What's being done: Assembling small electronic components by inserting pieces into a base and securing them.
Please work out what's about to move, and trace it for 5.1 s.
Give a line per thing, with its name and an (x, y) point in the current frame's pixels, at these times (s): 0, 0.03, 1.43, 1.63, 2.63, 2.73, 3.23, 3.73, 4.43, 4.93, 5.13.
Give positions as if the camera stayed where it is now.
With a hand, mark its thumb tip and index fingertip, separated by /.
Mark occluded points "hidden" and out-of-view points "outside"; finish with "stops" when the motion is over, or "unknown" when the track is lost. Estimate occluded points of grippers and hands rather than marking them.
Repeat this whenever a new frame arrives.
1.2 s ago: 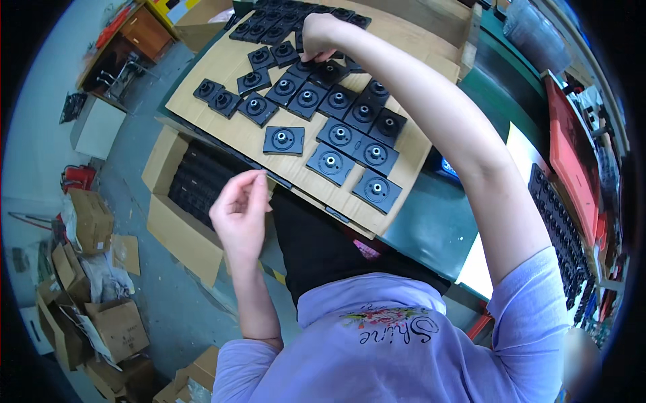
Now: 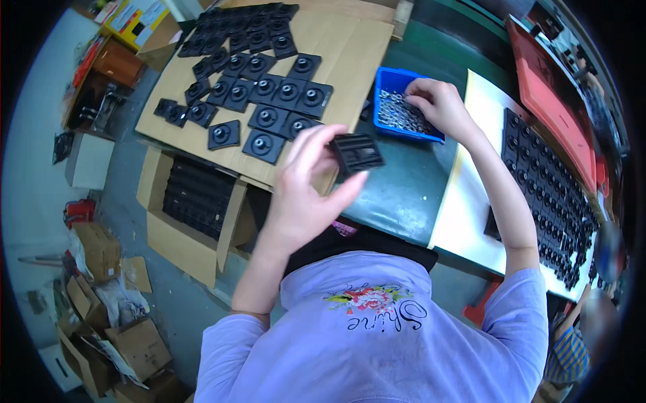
black square plastic base: (357, 153) (372, 157) (411, 155) (409, 155) (410, 158) (413, 161) (414, 165) (413, 166) (418, 168) (420, 171) (423, 173)
small silver metal nut: hidden hidden (421, 152) (419, 151) (400, 165) (401, 167) (400, 169) (398, 170) (418, 169) (420, 173) (428, 170)
left hand: (358, 182)/(344, 134) (372, 183)/(355, 134) (410, 178)/(395, 139) (410, 177)/(393, 143) (408, 182)/(393, 144) (408, 184)/(394, 146) (405, 188)/(396, 149) (404, 189)/(397, 149) (411, 191)/(408, 150) stops
right hand: (411, 101)/(410, 95) (410, 99)/(409, 94) (429, 155)/(434, 139) (430, 155)/(432, 142) (414, 164)/(416, 148) (410, 172)/(417, 144) (412, 174)/(415, 150) (408, 174)/(411, 157) (416, 175)/(411, 155) (423, 174)/(418, 160) (422, 175)/(419, 160)

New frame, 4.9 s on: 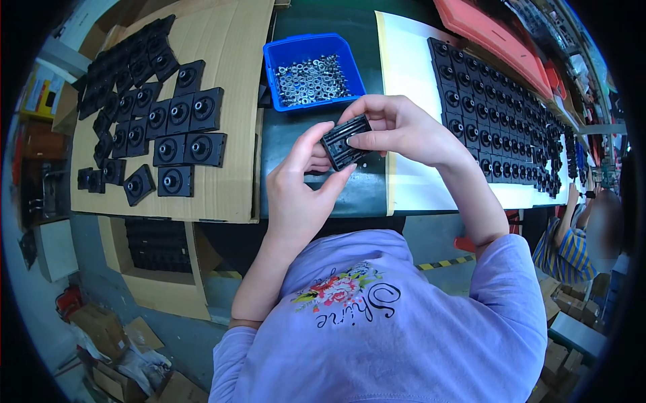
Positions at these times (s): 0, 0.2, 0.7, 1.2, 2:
black square plastic base: (347, 142) (351, 143) (378, 124) (403, 49) (425, 41)
black square plastic base: (175, 181) (175, 181) (175, 181) (175, 181) (156, 195)
small silver metal nut: (350, 142) (358, 136) (377, 123) hidden hidden
left hand: (346, 168)/(328, 124) (347, 169)/(331, 125) (339, 186)/(310, 127) (182, 192)/(141, 182) (160, 199)/(121, 183)
right hand: (353, 143)/(343, 128) (352, 144)/(344, 128) (390, 120)/(379, 114) (392, 64)/(400, 49) (317, 88)/(307, 72)

